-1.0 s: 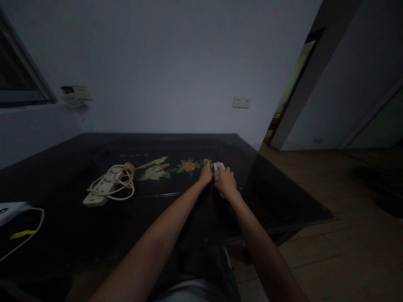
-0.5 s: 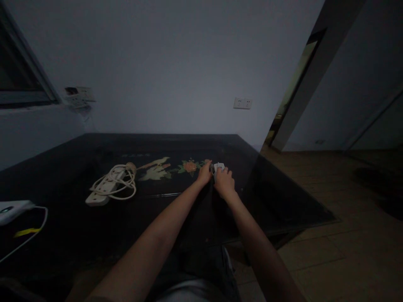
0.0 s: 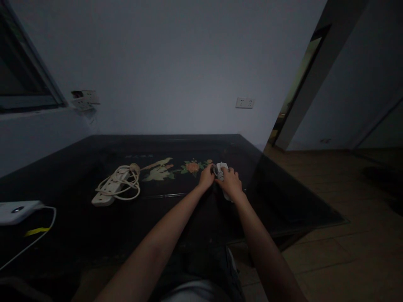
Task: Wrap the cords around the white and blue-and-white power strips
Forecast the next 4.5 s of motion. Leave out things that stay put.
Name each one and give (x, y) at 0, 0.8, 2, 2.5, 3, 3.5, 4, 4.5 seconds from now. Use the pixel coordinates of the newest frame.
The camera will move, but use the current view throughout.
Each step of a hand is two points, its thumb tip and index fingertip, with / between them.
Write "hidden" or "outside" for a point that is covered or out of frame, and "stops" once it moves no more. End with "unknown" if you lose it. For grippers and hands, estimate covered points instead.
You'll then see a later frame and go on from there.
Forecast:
white power strip with cord: (114, 185) (114, 185) (114, 185) (114, 185) (116, 184) (143, 189) (172, 205) (173, 207)
left hand: (213, 174)/(215, 164) (210, 175)/(212, 165) (203, 176)/(208, 170) (102, 169)/(104, 164) (114, 177)/(114, 176) (138, 184)/(141, 178) (167, 203)/(168, 189) (174, 173)/(177, 172)
right hand: (217, 180)/(222, 169) (232, 167)/(233, 161) (230, 168)/(229, 163) (191, 179)/(185, 178) (127, 190)/(137, 174) (157, 189)/(156, 179) (190, 204)/(186, 198) (196, 172)/(194, 172)

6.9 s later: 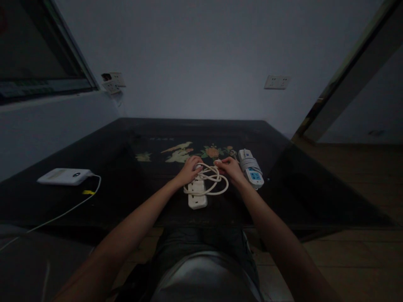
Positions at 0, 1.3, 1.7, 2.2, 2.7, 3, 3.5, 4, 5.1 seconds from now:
left hand: (203, 168)/(204, 166) (202, 166)/(203, 165) (201, 165)/(203, 165) (199, 167)/(205, 162) (201, 165)/(203, 164) (202, 163)/(202, 162) (203, 163)/(201, 162) (198, 158)/(199, 159) (201, 164)/(200, 162)
right hand: (214, 162)/(223, 161) (208, 166)/(212, 165) (205, 172)/(208, 172) (205, 173)/(207, 170) (207, 174)/(207, 171) (207, 174)/(207, 170) (206, 175)/(206, 171) (206, 172)/(210, 163) (208, 179)/(207, 170)

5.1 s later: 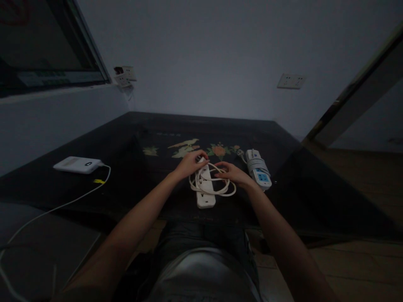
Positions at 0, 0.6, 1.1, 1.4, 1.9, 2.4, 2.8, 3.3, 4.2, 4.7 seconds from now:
white power strip with cord: (204, 184) (203, 182) (205, 171) stops
left hand: (208, 161)/(207, 160) (203, 155)/(201, 153) (193, 159)/(193, 149) (177, 178)/(175, 176) (185, 207)/(187, 202) (185, 216)/(187, 208) (180, 209)/(176, 206) (204, 213)/(199, 210) (197, 209)/(189, 211) (196, 210)/(190, 211)
right hand: (214, 177)/(213, 167) (216, 168)/(215, 169) (221, 163)/(221, 165) (221, 164)/(220, 166) (233, 166)/(229, 161) (229, 181)/(223, 181) (232, 179)/(225, 178) (233, 179)/(227, 178) (230, 180)/(227, 176) (228, 183)/(228, 178)

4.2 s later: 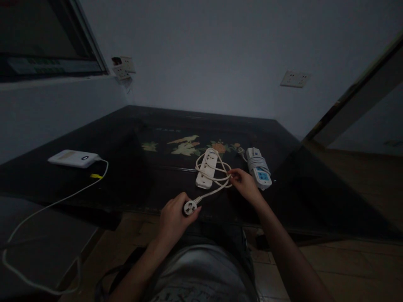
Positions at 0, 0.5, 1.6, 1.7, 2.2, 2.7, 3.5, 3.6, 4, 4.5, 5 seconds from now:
left hand: (197, 206)/(189, 208) (196, 207)/(189, 208) (210, 203)/(209, 197) (212, 209)/(212, 194) (219, 152)/(217, 149) (216, 138)/(214, 140) (194, 151)/(196, 146) (200, 151)/(206, 145) (228, 168)/(232, 170) (223, 168)/(227, 169) (219, 162)/(221, 164)

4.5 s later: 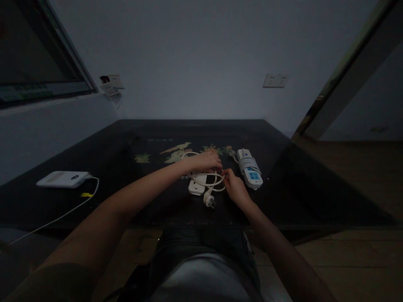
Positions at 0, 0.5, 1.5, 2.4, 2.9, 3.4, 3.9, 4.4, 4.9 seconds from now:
left hand: (215, 173)/(218, 173) (210, 167)/(212, 168) (200, 165)/(200, 165) (212, 183)/(213, 180) (210, 176)/(209, 175) (204, 162)/(202, 160) (151, 137)/(154, 137) (109, 152)/(106, 151) (132, 154)/(130, 151)
right hand: (225, 179)/(222, 175) (224, 180)/(219, 179) (214, 190)/(216, 177) (215, 186)/(216, 178) (217, 185)/(218, 177) (222, 182)/(219, 172) stops

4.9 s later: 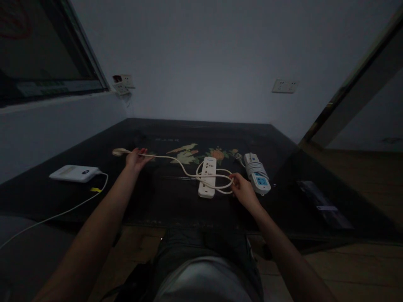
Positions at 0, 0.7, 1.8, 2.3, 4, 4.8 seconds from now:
white power strip with cord: (208, 176) (212, 181) (212, 180) (213, 180) (211, 190) (220, 192)
left hand: (140, 152)/(139, 149) (161, 158)/(163, 154) (195, 181)/(199, 179) (205, 171)/(212, 170) (157, 161)/(157, 162) (172, 162)/(176, 158)

